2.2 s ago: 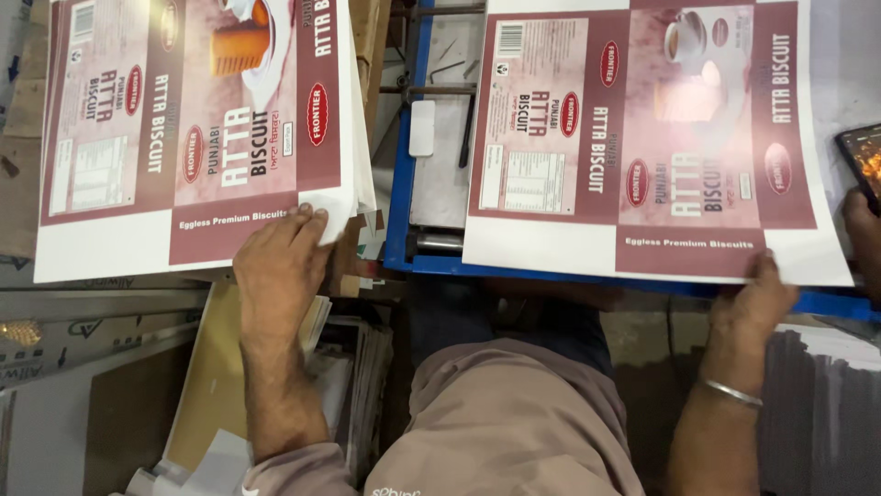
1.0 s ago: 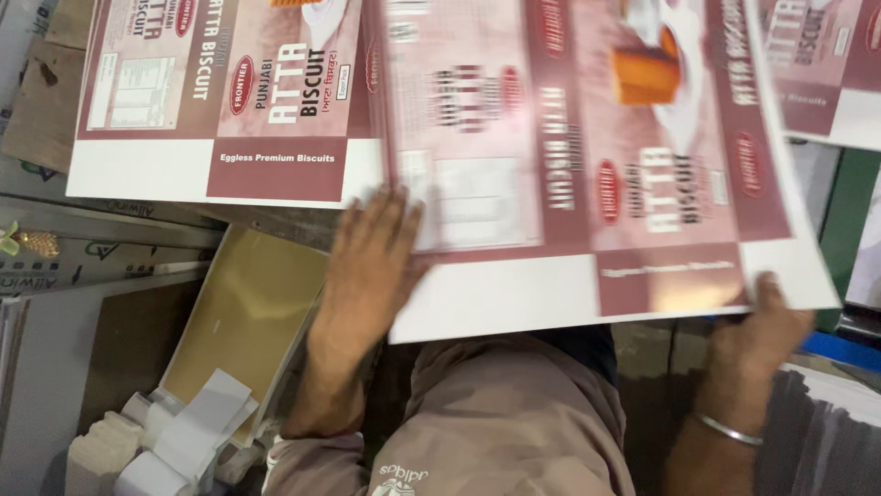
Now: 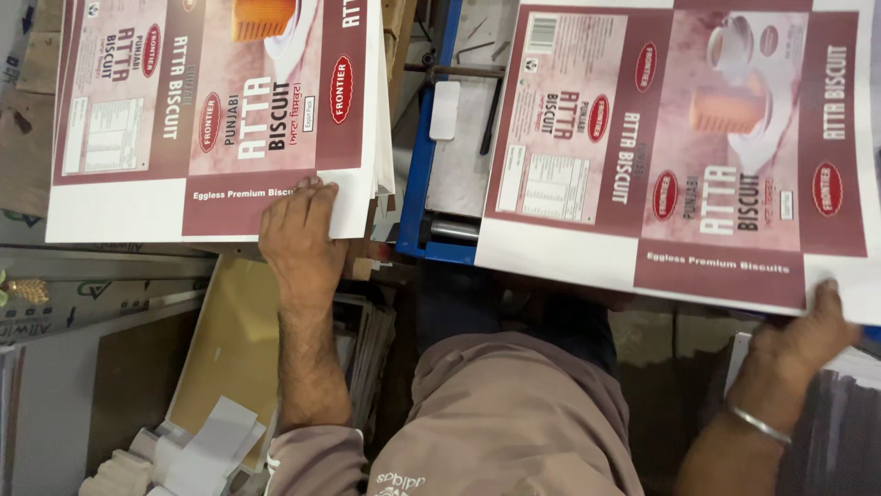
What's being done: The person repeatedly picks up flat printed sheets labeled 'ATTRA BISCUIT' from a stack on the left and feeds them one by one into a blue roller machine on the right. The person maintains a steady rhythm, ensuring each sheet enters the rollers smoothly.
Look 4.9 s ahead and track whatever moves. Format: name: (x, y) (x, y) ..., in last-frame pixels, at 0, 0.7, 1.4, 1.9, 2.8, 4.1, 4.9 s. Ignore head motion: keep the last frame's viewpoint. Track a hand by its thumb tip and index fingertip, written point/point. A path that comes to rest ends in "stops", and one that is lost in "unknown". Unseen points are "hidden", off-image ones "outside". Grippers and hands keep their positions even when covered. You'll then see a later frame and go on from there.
printed biscuit carton sheet: (684, 131) (666, 35) (681, 0) (681, 0) hidden hidden hidden
printed biscuit carton sheet: (213, 80) (209, 82) (232, 100) (580, 116) (683, 74) outside hidden
printed biscuit carton sheet: hidden (42, 110) (42, 110) (42, 110) (205, 76) (665, 164) (659, 95)
left hand: (330, 214)/(331, 187) (331, 205)/(334, 168) (354, 221)/(361, 179) (398, 240)/(376, 188) (314, 223)/(311, 186) (319, 197)/(328, 173) (321, 214)/(327, 181)
right hand: (825, 284)/(828, 271) (655, 208)/(678, 185) (591, 179)/(596, 149) (749, 230)/(774, 210) (720, 220)/(716, 211) (784, 317)/(796, 305) (766, 221)/(765, 213)

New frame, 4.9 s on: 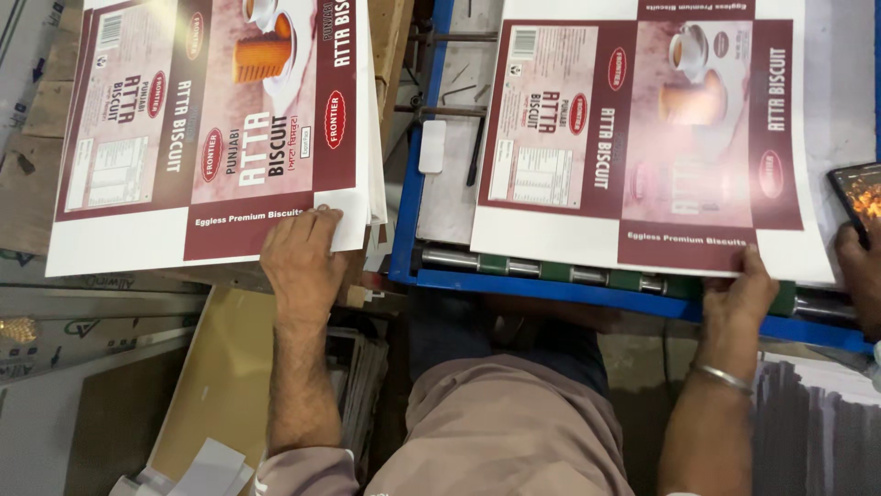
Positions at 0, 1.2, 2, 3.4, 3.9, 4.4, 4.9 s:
printed biscuit carton sheet: (647, 127) (712, 39) hidden hidden hidden hidden hidden
printed biscuit carton sheet: (213, 110) (469, 118) (653, 156) (724, 44) (724, 44) hidden hidden
printed biscuit carton sheet: hidden (196, 92) (196, 92) (530, 141) (639, 179) (644, 122) (606, 41)
left hand: (330, 241)/(336, 210) (469, 292)/(463, 239) (327, 218)/(335, 205) (411, 270)/(393, 219) (325, 215)/(337, 193) (334, 227)/(338, 197) (276, 223)/(275, 187)
right hand: (755, 244)/(754, 237) (630, 237)/(639, 220) (784, 287)/(804, 293) (706, 247)/(728, 227) (787, 347)/(804, 332) (783, 265)/(793, 265) (691, 257)/(680, 248)

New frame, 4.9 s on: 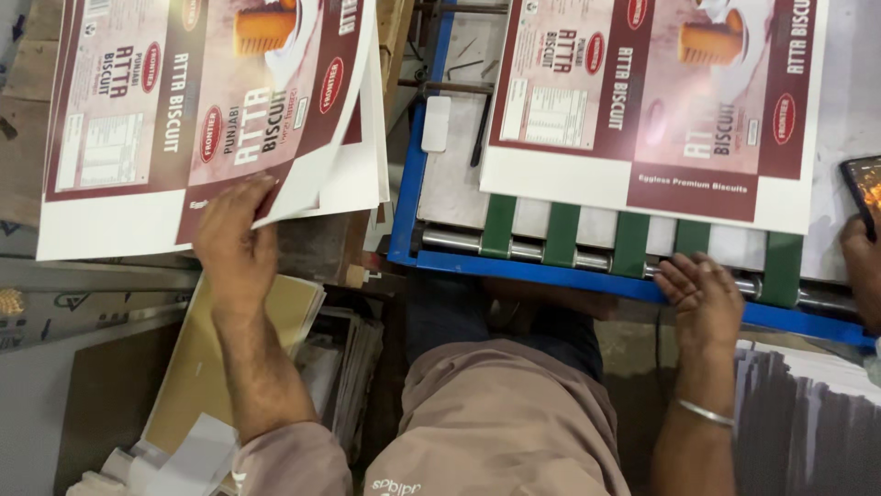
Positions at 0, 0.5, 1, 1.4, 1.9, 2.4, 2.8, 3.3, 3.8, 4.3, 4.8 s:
printed biscuit carton sheet: (207, 94) (338, 117) (654, 132) (671, 187) (677, 116) (683, 53) (683, 53) hidden hidden hidden hidden
printed biscuit carton sheet: (344, 172) (344, 172) (344, 172) (344, 172) (344, 172) (210, 91) (420, 102) (666, 148) (668, 171) (676, 101) (675, 21)
printed biscuit carton sheet: hidden hidden hidden hidden hidden (221, 92) (221, 92) (221, 92) (221, 92) (237, 90) (379, 111)
left hand: (285, 219)/(285, 183) (456, 270)/(462, 228) (381, 217)/(369, 171) (338, 218)/(349, 191) (341, 220)/(353, 192) (293, 200)/(289, 174) (521, 315)/(523, 252) (347, 218)/(350, 181) (341, 220)/(348, 196) (339, 233)/(340, 193) (492, 271)/(495, 221)
right hand: (706, 261)/(696, 252) (534, 285)/(522, 256) (810, 284)/(827, 271) (811, 350)/(826, 332) (796, 247)/(795, 243) (705, 255)/(704, 244) (572, 259)/(578, 233) (803, 298)/(814, 285) (804, 323)/(815, 313) (742, 259)/(739, 251) (566, 261)/(555, 238)

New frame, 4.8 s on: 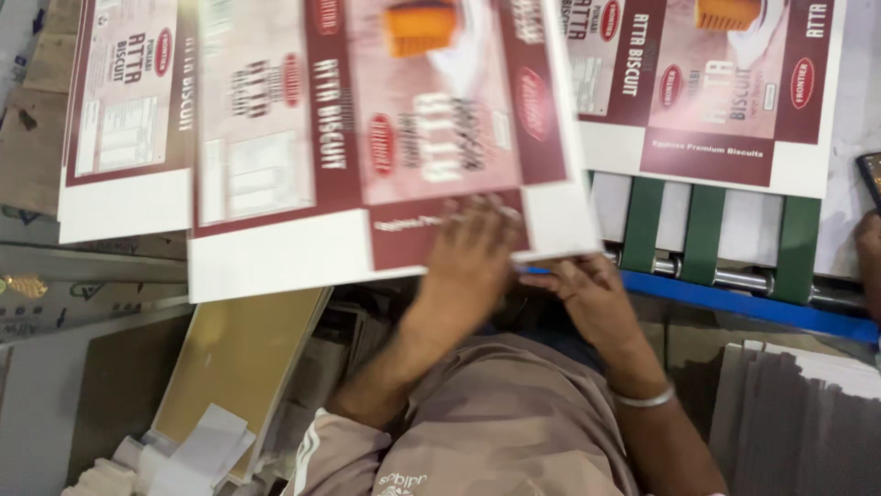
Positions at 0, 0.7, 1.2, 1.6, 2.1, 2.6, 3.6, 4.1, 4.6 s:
printed biscuit carton sheet: (385, 103) (675, 140) (674, 176) (688, 107) (694, 33) (694, 33) hidden hidden hidden
printed biscuit carton sheet: (138, 83) (138, 83) (138, 83) (138, 83) (235, 79) (306, 105) (680, 179) (685, 98) (690, 17)
printed biscuit carton sheet: hidden hidden hidden hidden (232, 80) (232, 80) (232, 80) (232, 80) (254, 99)
left hand: (498, 268)/(501, 217) (355, 203)/(360, 168) (352, 207)/(358, 182) (352, 218)/(359, 183) (303, 204)/(300, 173) (405, 230)/(401, 198) (338, 204)/(349, 182) (343, 221)/(354, 188) (349, 216)/(344, 185)
right hand: (572, 257)/(561, 234) (809, 289)/(827, 279) (803, 330)/(821, 313) (790, 252)/(794, 243) (701, 275)/(693, 264) (554, 275)/(542, 246) (813, 337)/(833, 318) (773, 233)/(774, 226) (623, 254)/(609, 233)

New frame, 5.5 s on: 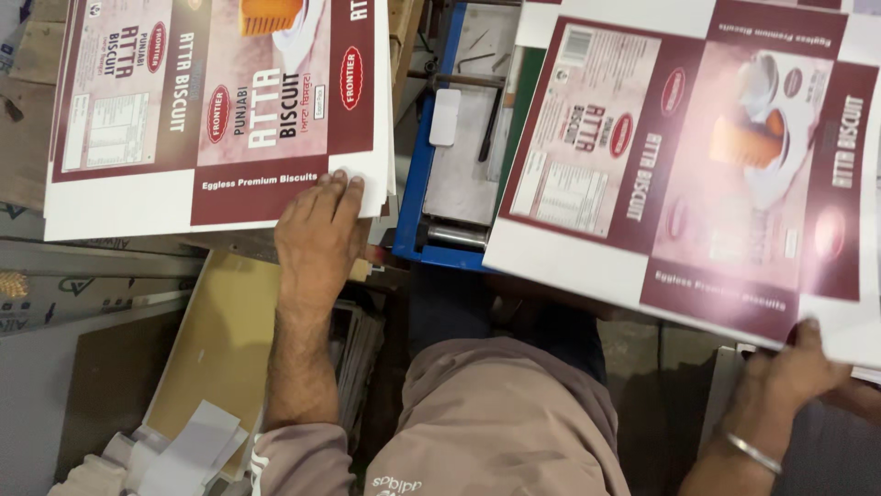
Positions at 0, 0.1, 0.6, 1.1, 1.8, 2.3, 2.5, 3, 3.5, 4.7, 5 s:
printed biscuit carton sheet: (702, 158) (688, 180) (691, 141) (746, 69) (746, 69) (746, 69) (746, 69) hidden hidden hidden hidden
printed biscuit carton sheet: (216, 76) (216, 76) (216, 76) (228, 84) (509, 113) (688, 165) (678, 194) (694, 124) (714, 42) (714, 42) hidden
printed biscuit carton sheet: hidden hidden hidden hidden (234, 74) (234, 74) (234, 74) (234, 74) (245, 84) (689, 198) (689, 163)
left hand: (355, 212)/(356, 180) (351, 213)/(357, 186) (348, 220)/(355, 197) (325, 232)/(327, 194) (474, 280)/(464, 224) (356, 208)/(353, 176) (348, 215)/(355, 189) (355, 219)/(360, 193) (295, 196)/(293, 166) (349, 213)/(364, 188) (346, 219)/(361, 192)
right hand: (813, 325)/(826, 314) (809, 346)/(821, 332) (817, 291)/(827, 287) (737, 260)/(724, 251) (670, 246)/(685, 228) (822, 331)/(839, 319) (808, 362)/(827, 341) (812, 263)/(818, 261) (653, 258)/(643, 242) (818, 366)/(839, 350) (815, 327)/(833, 321)

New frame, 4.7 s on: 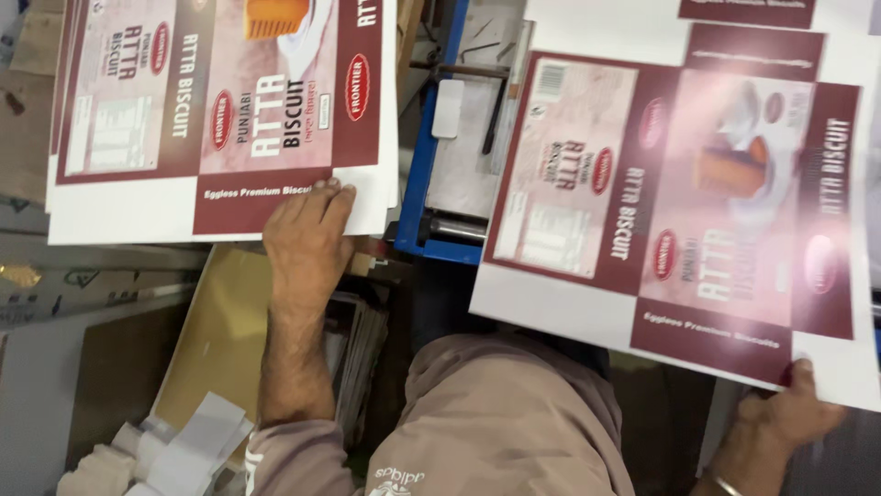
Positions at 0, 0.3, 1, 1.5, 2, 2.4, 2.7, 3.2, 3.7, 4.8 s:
printed biscuit carton sheet: (681, 193) (681, 158) (750, 51) (750, 51) (750, 51) (750, 51) hidden hidden hidden hidden
printed biscuit carton sheet: (220, 79) (220, 79) (194, 80) (467, 115) (688, 141) (681, 184) (686, 133) (715, 42) stops
printed biscuit carton sheet: hidden hidden (221, 68) (221, 68) (221, 68) (221, 68) (221, 68) (181, 67) (437, 67) (671, 165)
left hand: (335, 211)/(349, 186) (332, 217)/(346, 190) (274, 199)/(273, 164) (481, 293)/(477, 234) (341, 201)/(349, 168) (343, 207)/(348, 187) (341, 218)/(346, 190) (247, 188)/(244, 160) (507, 293)/(500, 237) (335, 201)/(342, 178)
right hand: (809, 358)/(830, 342) (807, 319)/(825, 313) (661, 261)/(650, 246) (644, 237)/(654, 212) (823, 308)/(839, 297) (809, 355)/(837, 334) (810, 281)/(814, 274) (642, 261)/(631, 247) (604, 237)/(605, 222) (805, 322)/(831, 303)

